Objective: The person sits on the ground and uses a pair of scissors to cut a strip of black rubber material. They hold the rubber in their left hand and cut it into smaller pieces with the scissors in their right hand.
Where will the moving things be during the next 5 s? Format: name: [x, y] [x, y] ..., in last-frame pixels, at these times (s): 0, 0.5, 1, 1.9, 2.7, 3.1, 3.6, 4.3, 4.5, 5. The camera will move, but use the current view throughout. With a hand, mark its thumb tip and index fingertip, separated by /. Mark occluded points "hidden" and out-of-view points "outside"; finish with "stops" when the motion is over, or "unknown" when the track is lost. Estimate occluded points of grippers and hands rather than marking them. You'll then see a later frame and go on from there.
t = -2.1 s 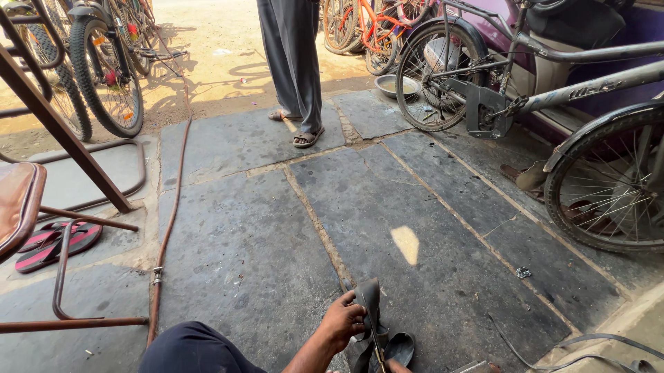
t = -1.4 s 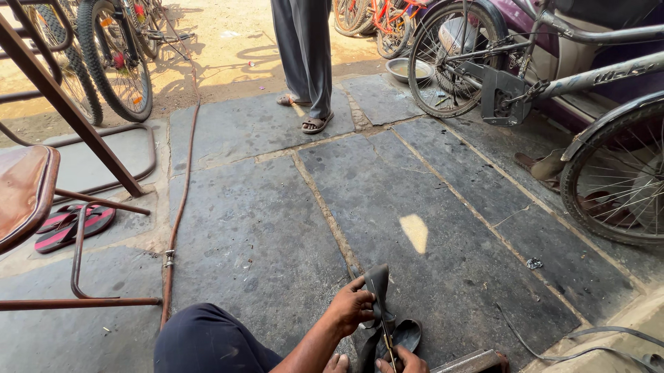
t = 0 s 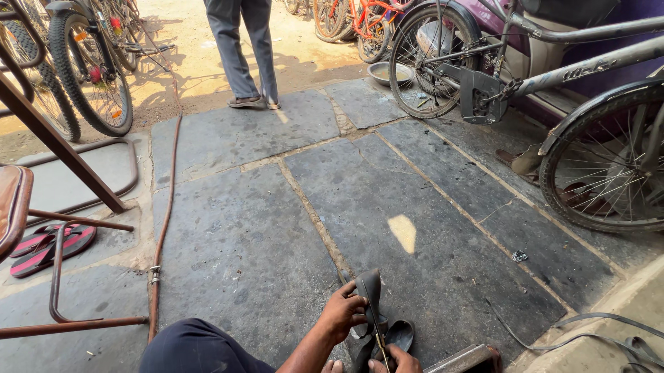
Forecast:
black rubber inner tube strip: [369, 288] [372, 288] [371, 287] [414, 285] [446, 301] [443, 309] [406, 299] [374, 284] [372, 278] [369, 282]
brass-handled scissors: [379, 339] [380, 343] [379, 344] [407, 349] outside [438, 371] [407, 355] [380, 339] [378, 334] [373, 336]
left hand: [365, 302]/[366, 281] [366, 300]/[366, 274] [366, 297]/[366, 276] [405, 296]/[410, 272] [437, 311]/[437, 285] [431, 318]/[436, 295] [400, 309]/[402, 284] [369, 296]/[371, 281] stops
right hand: [373, 362]/[380, 357] [371, 365]/[380, 361] [372, 362]/[379, 360] [390, 364]/[396, 368] outside outside outside [370, 362]/[377, 358] [368, 358]/[374, 347] [362, 357]/[370, 354]

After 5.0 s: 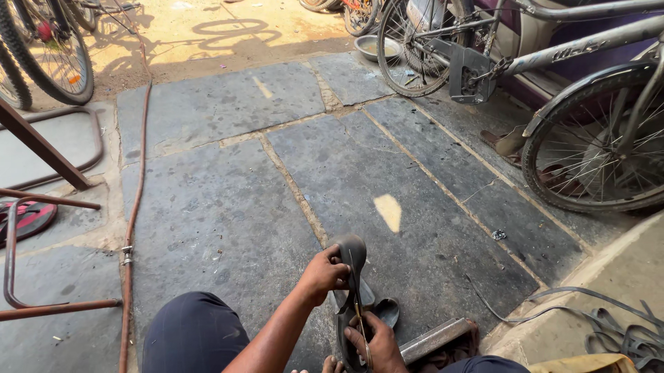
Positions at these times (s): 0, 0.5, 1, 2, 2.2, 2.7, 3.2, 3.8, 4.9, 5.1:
black rubber inner tube strip: [354, 255] [353, 251] [348, 251] [345, 252] [345, 252] [344, 251] [343, 254] [338, 254] [347, 246] [347, 243]
brass-handled scissors: [358, 307] [357, 304] [354, 304] [351, 306] [352, 306] [351, 305] [349, 308] [346, 311] [355, 296] [353, 294]
left hand: [350, 267]/[354, 252] [346, 265]/[348, 249] [343, 266]/[345, 249] [341, 266]/[342, 247] [341, 265]/[340, 245] [339, 267]/[338, 245] [338, 268]/[335, 246] [336, 267]/[333, 247] [342, 261]/[339, 239] [341, 260]/[337, 239]
right hand: [347, 327]/[354, 323] [343, 324]/[350, 326] [344, 325]/[351, 322] [339, 325]/[348, 320] [339, 324]/[348, 317] [340, 326]/[348, 325] [338, 327]/[347, 326] [334, 324]/[342, 316] [345, 316]/[352, 310] [343, 314]/[347, 312]

